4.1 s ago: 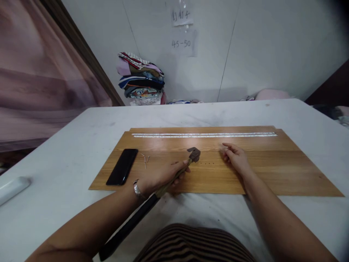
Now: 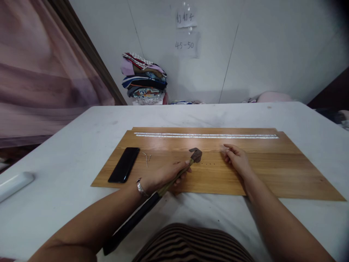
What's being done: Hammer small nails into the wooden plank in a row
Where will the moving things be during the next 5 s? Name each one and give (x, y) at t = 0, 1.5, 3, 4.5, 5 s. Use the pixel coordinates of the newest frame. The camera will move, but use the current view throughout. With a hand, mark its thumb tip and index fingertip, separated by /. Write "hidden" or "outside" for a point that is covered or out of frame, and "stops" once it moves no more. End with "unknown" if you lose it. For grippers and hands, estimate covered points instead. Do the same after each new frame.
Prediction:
claw hammer with yellow and black handle: (162, 191) (215, 151) (242, 197) (239, 202) (240, 203)
left hand: (189, 160)/(190, 173) (209, 108)/(215, 121) (177, 170)/(176, 174) (174, 169)/(174, 172) (175, 169)/(174, 171)
right hand: (225, 150)/(222, 146) (225, 156)/(215, 148) (220, 177)/(224, 179) (217, 186)/(214, 180) (217, 185)/(211, 175)

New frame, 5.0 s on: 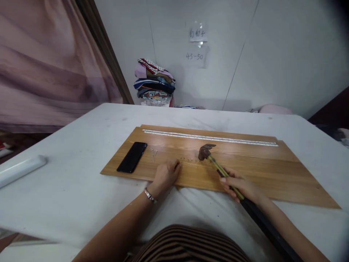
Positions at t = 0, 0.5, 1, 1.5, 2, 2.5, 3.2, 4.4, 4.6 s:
right hand: (220, 179)/(213, 172) (219, 179)/(214, 174) (219, 180)/(217, 178) (219, 179)/(213, 171) (218, 179)/(214, 176) (218, 179)/(214, 176) (218, 179)/(212, 172) (218, 180)/(212, 174) (218, 179)/(214, 175)

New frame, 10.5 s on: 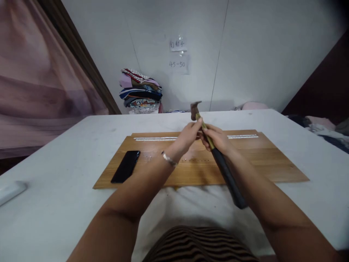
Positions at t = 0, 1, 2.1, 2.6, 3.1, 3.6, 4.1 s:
claw hammer with yellow and black handle: (212, 146) (163, 183) stops
left hand: (202, 120)/(205, 132) (186, 159)/(185, 166) (187, 159)/(187, 168) (187, 158)/(188, 164) stops
right hand: (202, 130)/(199, 130) (221, 147)/(220, 145) stops

